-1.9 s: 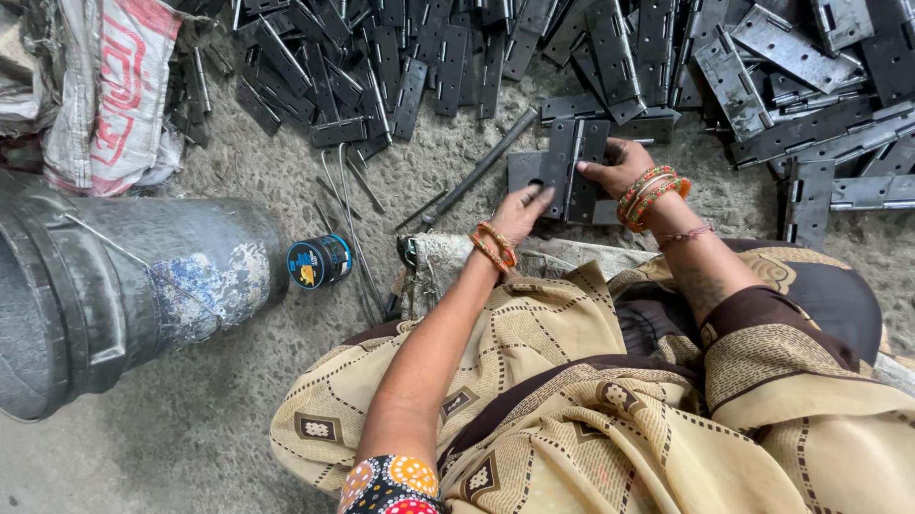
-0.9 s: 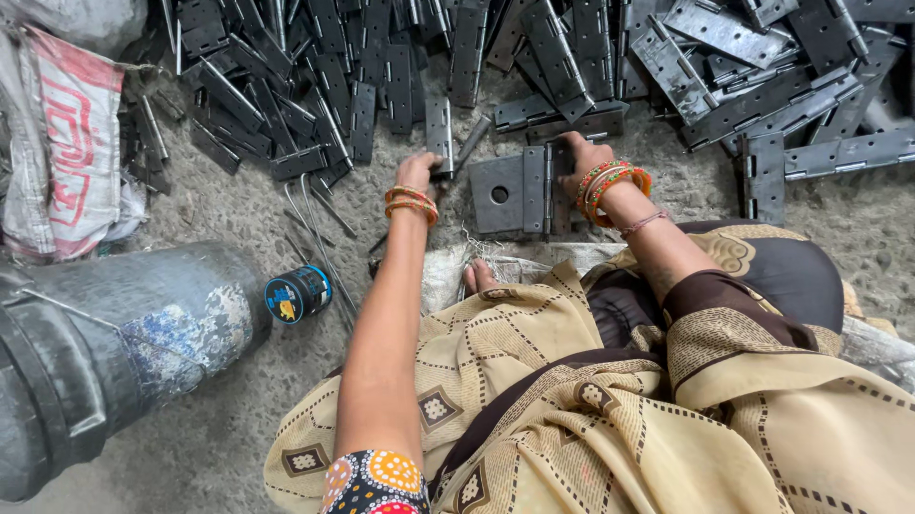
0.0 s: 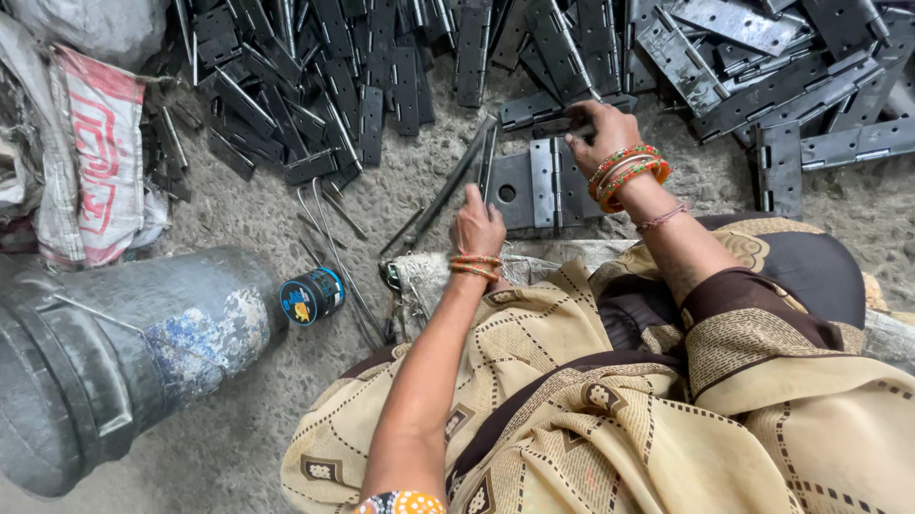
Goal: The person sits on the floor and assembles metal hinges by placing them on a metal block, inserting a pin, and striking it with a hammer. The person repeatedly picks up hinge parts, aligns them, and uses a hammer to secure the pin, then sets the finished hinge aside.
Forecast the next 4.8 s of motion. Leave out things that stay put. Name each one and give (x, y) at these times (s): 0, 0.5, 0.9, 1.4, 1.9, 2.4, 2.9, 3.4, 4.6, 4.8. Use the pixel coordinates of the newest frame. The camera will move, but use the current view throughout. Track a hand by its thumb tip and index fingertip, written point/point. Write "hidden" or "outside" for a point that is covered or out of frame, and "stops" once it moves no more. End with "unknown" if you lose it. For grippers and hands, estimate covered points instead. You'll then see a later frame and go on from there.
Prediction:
metal hinge: (488, 161) (544, 156) (530, 155) (533, 167) (544, 178) (554, 187) (554, 187) (554, 187) (554, 187) hidden
metal hinge: (473, 53) (473, 53) (473, 53) (473, 53) (473, 53) (466, 47) (463, 84) (188, 61) (534, 153) (543, 166)
left hand: (489, 200)/(478, 193) (545, 196)/(530, 176) (514, 181)/(521, 181) (518, 182)/(523, 181) (559, 220)/(543, 203) (484, 95)/(455, 76) (461, 116)/(454, 113) (298, 105)/(260, 89) (519, 178)/(525, 172) (536, 192)/(538, 186)
right hand: (568, 133)/(570, 109) (538, 145)/(562, 127) (534, 155)/(533, 133) (551, 148)/(559, 113) (567, 141)/(569, 105) (567, 137)/(563, 109) (568, 134)/(562, 109) (563, 131)/(553, 109) (540, 141)/(534, 129) (552, 149)/(549, 118)

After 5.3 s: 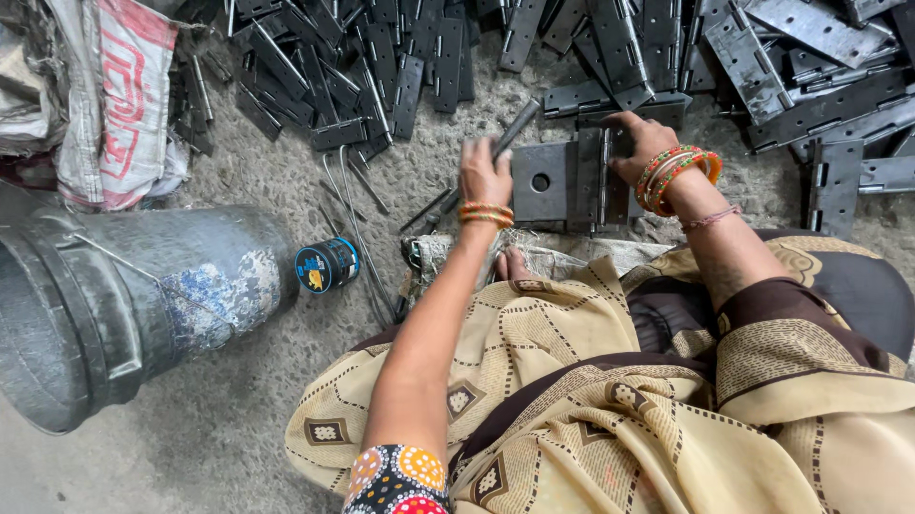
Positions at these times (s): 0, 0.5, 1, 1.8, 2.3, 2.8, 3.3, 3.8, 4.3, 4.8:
metal hinge: (448, 66) (451, 65) (469, 94) (537, 163) (594, 137) (579, 144) (602, 178) stops
metal hinge: hidden hidden (473, 48) (473, 48) (473, 48) (473, 48) (473, 48) (473, 48) (468, 54) (460, 74)
left hand: (508, 155)/(494, 138) (462, 113)/(431, 76) (482, 122)/(476, 103) (532, 196)/(517, 185) (576, 169)/(577, 159) (539, 162)/(554, 165) (598, 206)/(583, 178) (496, 115)/(475, 91) (471, 106)/(441, 74) (447, 99)/(453, 92)
right hand: (612, 164)/(609, 124) (601, 169)/(608, 126) (601, 161)/(610, 120) (602, 155)/(614, 110) (589, 125)/(601, 104) (591, 134)/(583, 119) (639, 114)/(652, 75) (617, 131)/(625, 97) (613, 128)/(616, 98) (620, 117)/(620, 88)

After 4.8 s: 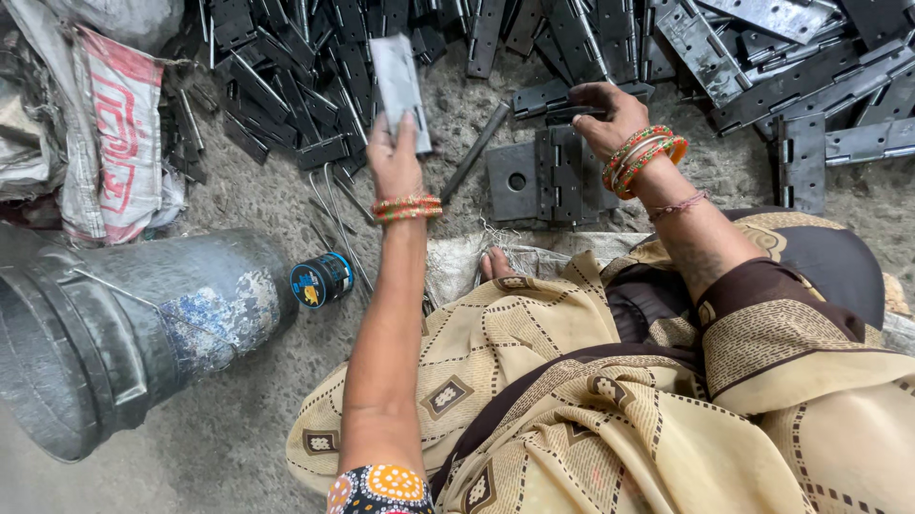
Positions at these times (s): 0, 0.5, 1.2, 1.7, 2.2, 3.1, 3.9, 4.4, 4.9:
metal hinge: (400, 93) (498, 171) (519, 178) (464, 191) (497, 190) hidden hidden hidden hidden
stack of metal hinges: hidden hidden hidden hidden hidden (583, 151) (537, 129) (543, 154) (554, 152)
metal rod: (472, 154) (472, 154) (472, 154) (472, 154) (472, 154) (472, 154) (472, 154) (472, 154) (460, 134)
left hand: (408, 117)/(414, 110) (499, 201)/(486, 191) (519, 172)/(512, 164) (482, 165)/(471, 161) (535, 173)/(506, 147) (591, 153)/(572, 123) (528, 169)/(485, 134) (526, 168)/(514, 134) (420, 167)/(425, 160)
right hand: (578, 119)/(575, 92) (575, 121)/(570, 94) (541, 138)/(540, 117) (613, 105)/(620, 86) (606, 101)/(626, 90) (567, 137)/(624, 130) (518, 163)/(530, 122) (520, 184)/(526, 126) (529, 171)/(534, 142)

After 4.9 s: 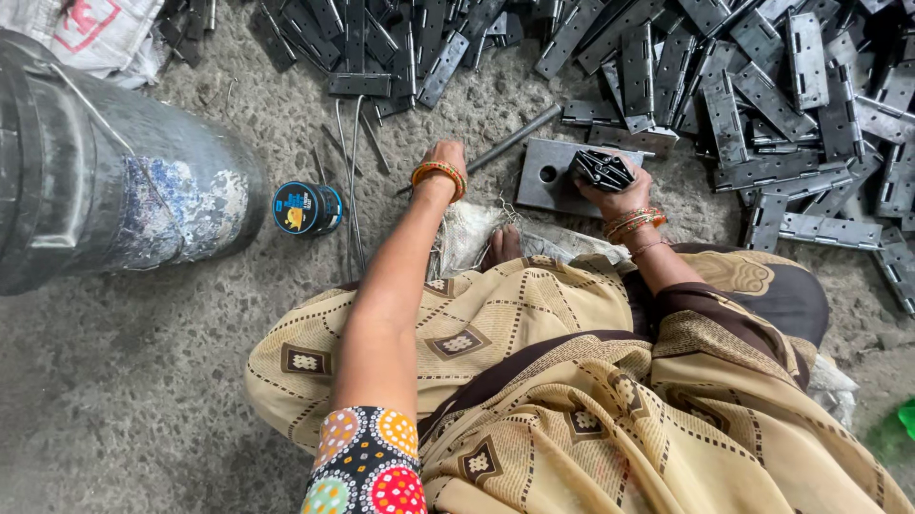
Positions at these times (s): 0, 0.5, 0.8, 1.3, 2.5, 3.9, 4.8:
stack of metal hinges: (602, 171) (602, 168) (600, 165) (591, 162) (586, 161) (595, 166) (605, 176)
metal rod: (503, 146) (518, 132) (529, 129) (570, 24) (542, 36) (467, 123) (499, 145)
left hand: (453, 161)/(456, 158) (475, 169)/(468, 146) (509, 158)/(489, 156) (526, 101)/(526, 114) (544, 155)/(546, 143) (483, 152)/(473, 163) (584, 201)/(551, 162)
right hand: (576, 181)/(589, 159) (577, 179)/(591, 158) (580, 174)/(593, 153) (572, 175)/(586, 150) (569, 174)/(585, 154) (576, 185)/(592, 164) (606, 156)/(607, 158)

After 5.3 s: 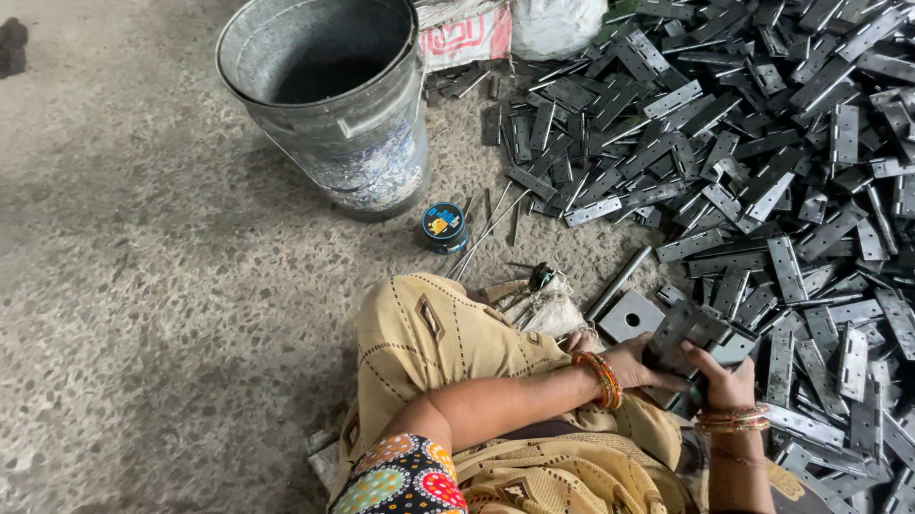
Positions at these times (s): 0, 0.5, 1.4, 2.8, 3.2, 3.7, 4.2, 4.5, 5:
stack of metal hinges: (696, 350) (593, 327) hidden hidden hidden hidden hidden hidden hidden
metal hinge: (592, 211) (592, 211) (592, 211) (592, 211) (584, 230) (563, 268) (662, 247) (622, 315) (670, 331)
left hand: (686, 388)/(690, 356) (590, 367)/(600, 348) (483, 133)/(490, 135) (590, 231)/(597, 211) (580, 247)/(584, 217) (580, 266)/(573, 270) (676, 264)/(679, 244) (612, 333)/(610, 321) (669, 330)/(662, 333)
right hand: (691, 350)/(692, 340) (603, 334)/(615, 305) (736, 376)/(732, 364) (697, 345)/(693, 344) (689, 348)/(685, 347) (679, 342)/(673, 342) (667, 340)/(663, 340) (653, 337)/(648, 342) (681, 324)/(674, 322)

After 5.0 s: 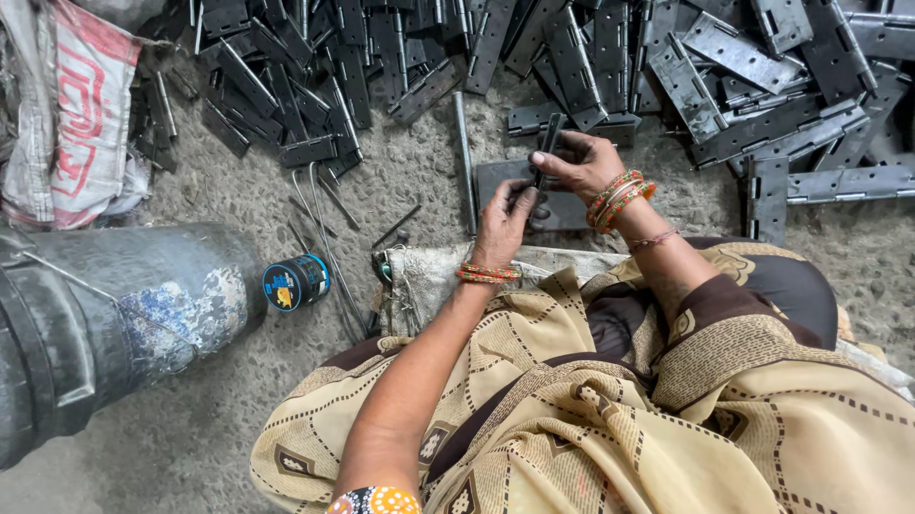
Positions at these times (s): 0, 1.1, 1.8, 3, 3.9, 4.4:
metal hinge: (545, 161) (389, 84) (481, 160) outside hidden hidden
left hand: (531, 188)/(535, 182) (437, 151)/(427, 132) (478, 179)/(484, 183) (4, 257)/(53, 249) (432, 91)/(428, 75) (419, 101)/(413, 84)
right hand: (539, 159)/(539, 150) (569, 121)/(564, 119) (569, 133)/(570, 124) (580, 136)/(580, 123) (571, 141)/(571, 129) (563, 141)/(565, 129)

